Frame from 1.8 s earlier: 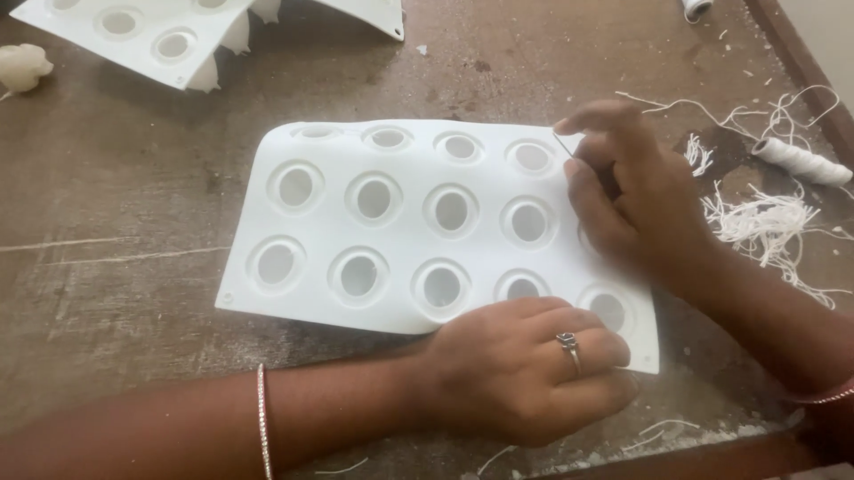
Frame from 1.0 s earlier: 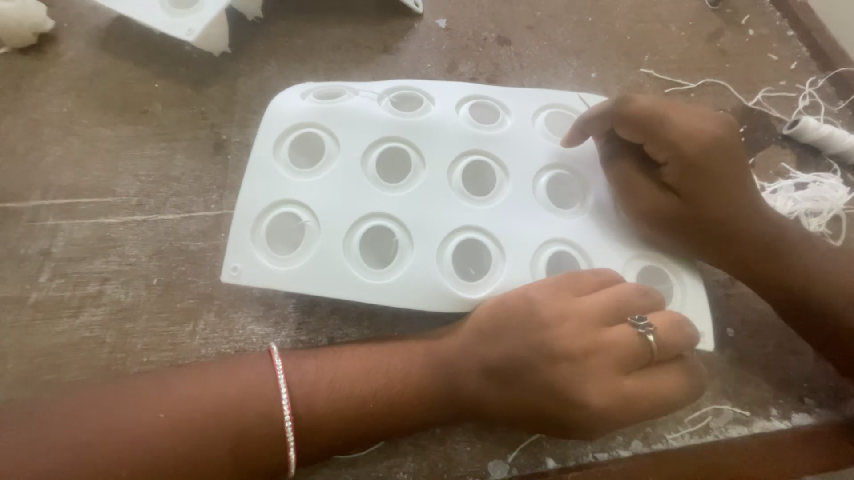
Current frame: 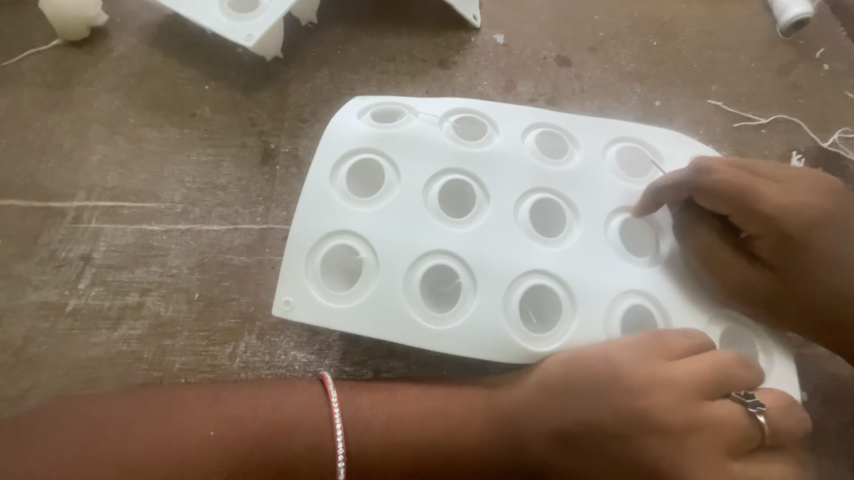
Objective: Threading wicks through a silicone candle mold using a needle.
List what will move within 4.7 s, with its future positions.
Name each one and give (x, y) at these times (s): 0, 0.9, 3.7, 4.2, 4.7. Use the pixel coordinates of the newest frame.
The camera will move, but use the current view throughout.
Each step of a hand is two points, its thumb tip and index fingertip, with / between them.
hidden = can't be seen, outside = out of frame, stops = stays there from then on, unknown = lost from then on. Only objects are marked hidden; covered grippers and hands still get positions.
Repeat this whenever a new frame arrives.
white silicone candle mold: (544, 224) (545, 225) (567, 253) (556, 246) (540, 234)
long metal needle: (658, 167) (664, 167) hidden hidden (733, 192)
left hand: (751, 472)/(760, 444) (757, 467)/(738, 433) unknown
right hand: (684, 200)/(657, 203) (682, 193)/(657, 195) (715, 217)/(695, 186) unknown

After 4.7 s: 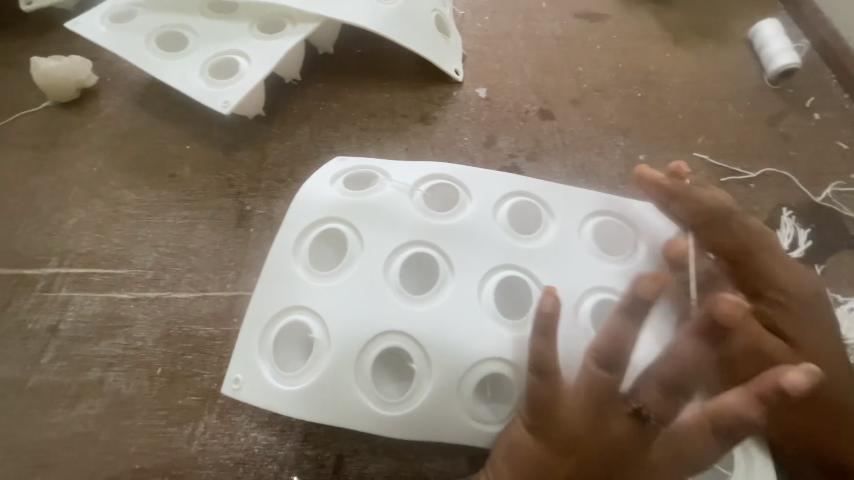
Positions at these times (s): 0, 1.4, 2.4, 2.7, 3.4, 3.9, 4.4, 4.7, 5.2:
white silicone candle mold: (511, 301) (491, 304) (510, 297) (507, 303) (496, 306) (468, 288) stops
long metal needle: (693, 267) (638, 256) (651, 241) (646, 247) (642, 264) (677, 247) (663, 273) (647, 240) (617, 256)
left hand: (749, 418)/(779, 352) (696, 437)/(754, 334) unknown
right hand: (692, 257)/(655, 190) (642, 255)/(617, 202) (651, 249)/(617, 197) (643, 255)/(617, 206) (649, 271)/(625, 209) (664, 214)/(646, 194) (645, 250)/(647, 255) (639, 285)/(670, 308) (651, 330)/(644, 336)

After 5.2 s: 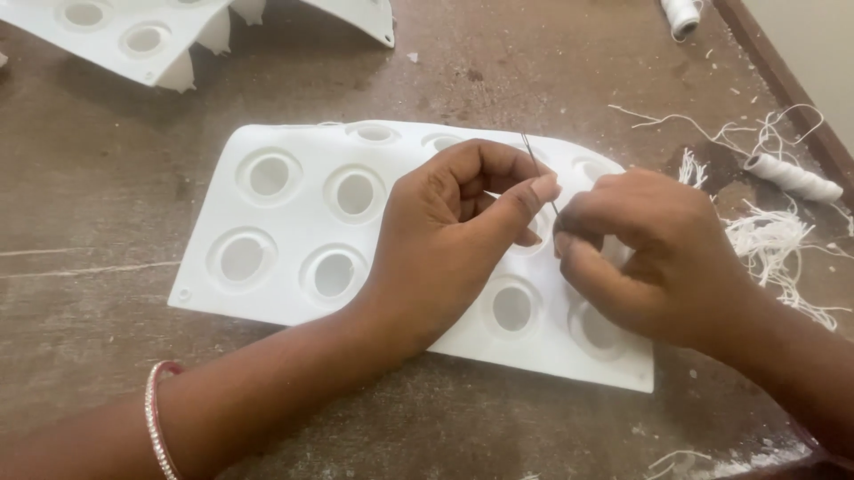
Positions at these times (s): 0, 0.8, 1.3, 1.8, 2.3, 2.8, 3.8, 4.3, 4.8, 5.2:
long metal needle: (542, 176) (491, 214) (482, 217) (496, 210) (481, 245) (485, 230) (472, 231) (476, 227) (500, 235) (498, 234)
small bunch of cut white wicks: (691, 168) (691, 168) (702, 152) (677, 157) (628, 211) (583, 233) (659, 179) (666, 163) stops
single white wick: hidden hidden hidden hidden hidden hidden (557, 207) (563, 218) (613, 206) (647, 172)
left hand: (543, 186)/(544, 181) (485, 184)/(493, 174) (476, 190)/(488, 180) (493, 181)/(504, 177) (539, 203)/(542, 178) (573, 248)/(559, 198) (535, 204)/(533, 215) (548, 216)/(541, 221) (584, 265)/(580, 238) (563, 260)/(557, 267)
right hand: (576, 241)/(570, 248) (749, 134)/(738, 142) (716, 169)/(697, 160) (717, 144)/(708, 156) (651, 209)/(642, 210) (609, 242)/(597, 230) (654, 204)/(666, 182) (588, 240)/(579, 228) (612, 227)/(594, 230) (639, 193)/(632, 208)

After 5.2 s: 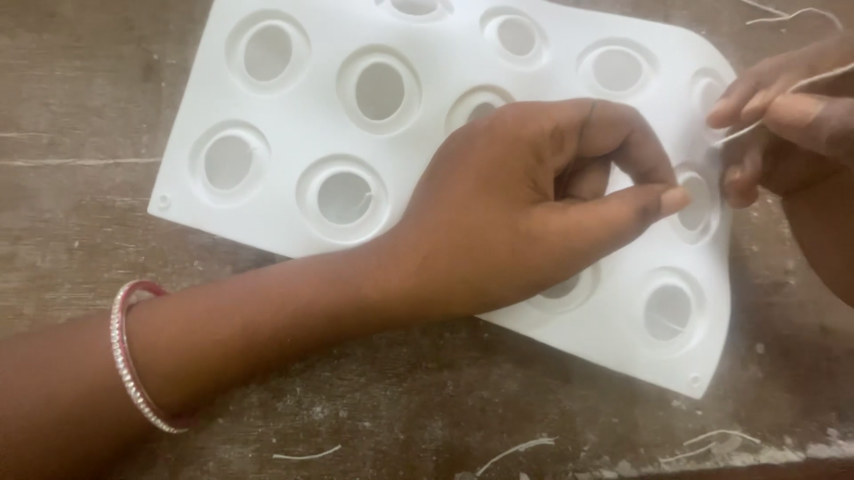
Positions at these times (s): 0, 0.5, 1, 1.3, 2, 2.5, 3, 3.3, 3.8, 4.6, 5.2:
long metal needle: (576, 159) (573, 157) (570, 155) (568, 158) (563, 159) (579, 158) (594, 149) hidden hidden hidden hidden
single white wick: (787, 93) (748, 171) (758, 164) (752, 160) (685, 175) (676, 191) (684, 184) (694, 179) (675, 170) (663, 182) (713, 132)
left hand: (664, 200)/(647, 209) (671, 199)/(645, 210) (671, 207)/(654, 209) (671, 189)/(660, 196) (651, 193)/(635, 202) (660, 200)/(643, 201) (667, 183)/(646, 215) (683, 179)/(635, 189) (656, 171)/(647, 174) (650, 176)/(632, 179) (607, 154)/(626, 164)
right hand: (766, 123)/(749, 143) (725, 195)/(702, 174) (729, 190)/(716, 188) (723, 188)/(714, 176) (800, 117)/(767, 94) (690, 214)/(688, 185) (699, 208)/(684, 190) (691, 206)/(684, 195) (693, 193)/(683, 187) (686, 208)/(667, 186) (732, 159)/(714, 149)

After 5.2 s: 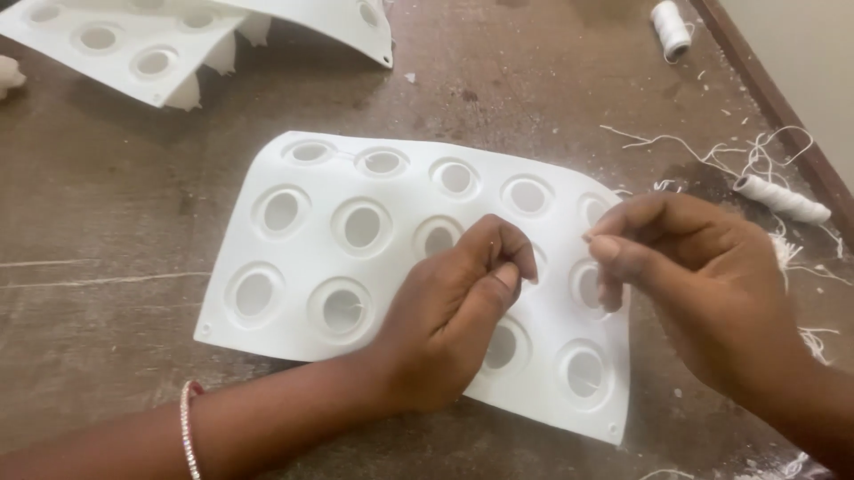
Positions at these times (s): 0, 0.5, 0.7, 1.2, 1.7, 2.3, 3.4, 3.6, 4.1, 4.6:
single white wick: (587, 240) (548, 256) (559, 269) (587, 238) (577, 261) (579, 263) (535, 270) stops
left hand: (502, 272)/(520, 276) (523, 290)/(534, 303) (528, 292)/(520, 311) (529, 272)/(547, 284) (543, 311)/(559, 302) (540, 317)/(538, 311) (536, 295)/(527, 308) stops
right hand: (603, 260)/(593, 252) (570, 276)/(564, 270) (578, 285)/(574, 277) (599, 251)/(603, 240) (597, 273)/(601, 260) (597, 277)/(603, 264) (551, 291)/(553, 276) (552, 288)/(556, 275) stops

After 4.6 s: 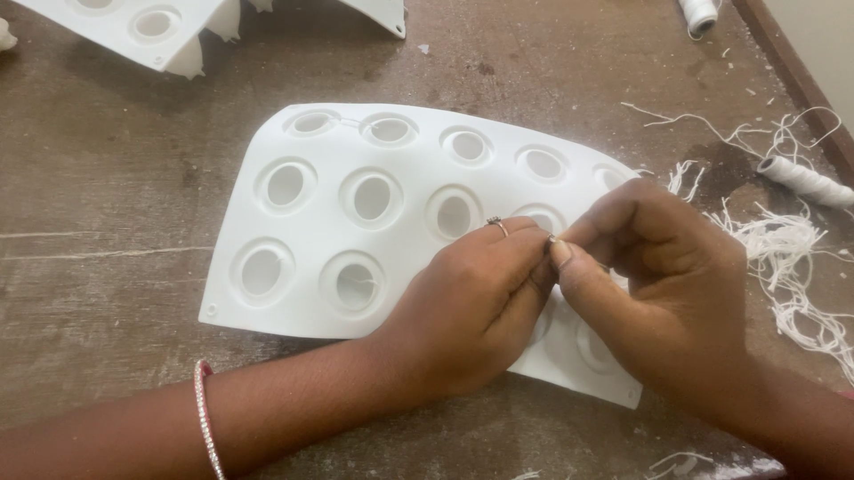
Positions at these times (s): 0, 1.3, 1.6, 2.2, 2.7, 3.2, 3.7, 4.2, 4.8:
long metal needle: hidden hidden hidden (500, 234) (536, 309) (588, 283) (528, 208) (526, 232) (529, 232)
single white wick: (554, 240) (553, 247) (557, 245) (564, 197) (561, 194) (547, 206) (560, 209) (573, 211) (568, 224)
left hand: (548, 268)/(540, 283) (537, 250)/(525, 263) (540, 246)/(527, 265) (474, 229)/(508, 235) (532, 330)/(558, 293) (576, 313)/(569, 310) (525, 237)/(543, 222) (538, 228)/(544, 234) (530, 229)/(531, 244)
right hand: (568, 258)/(570, 251) (574, 246)/(579, 230) (572, 256)/(572, 240) (573, 206)/(577, 196) (580, 208)/(577, 199) (574, 216)/(569, 208) (580, 207)/(577, 195) (591, 218)/(591, 213) (594, 221)/(589, 212)

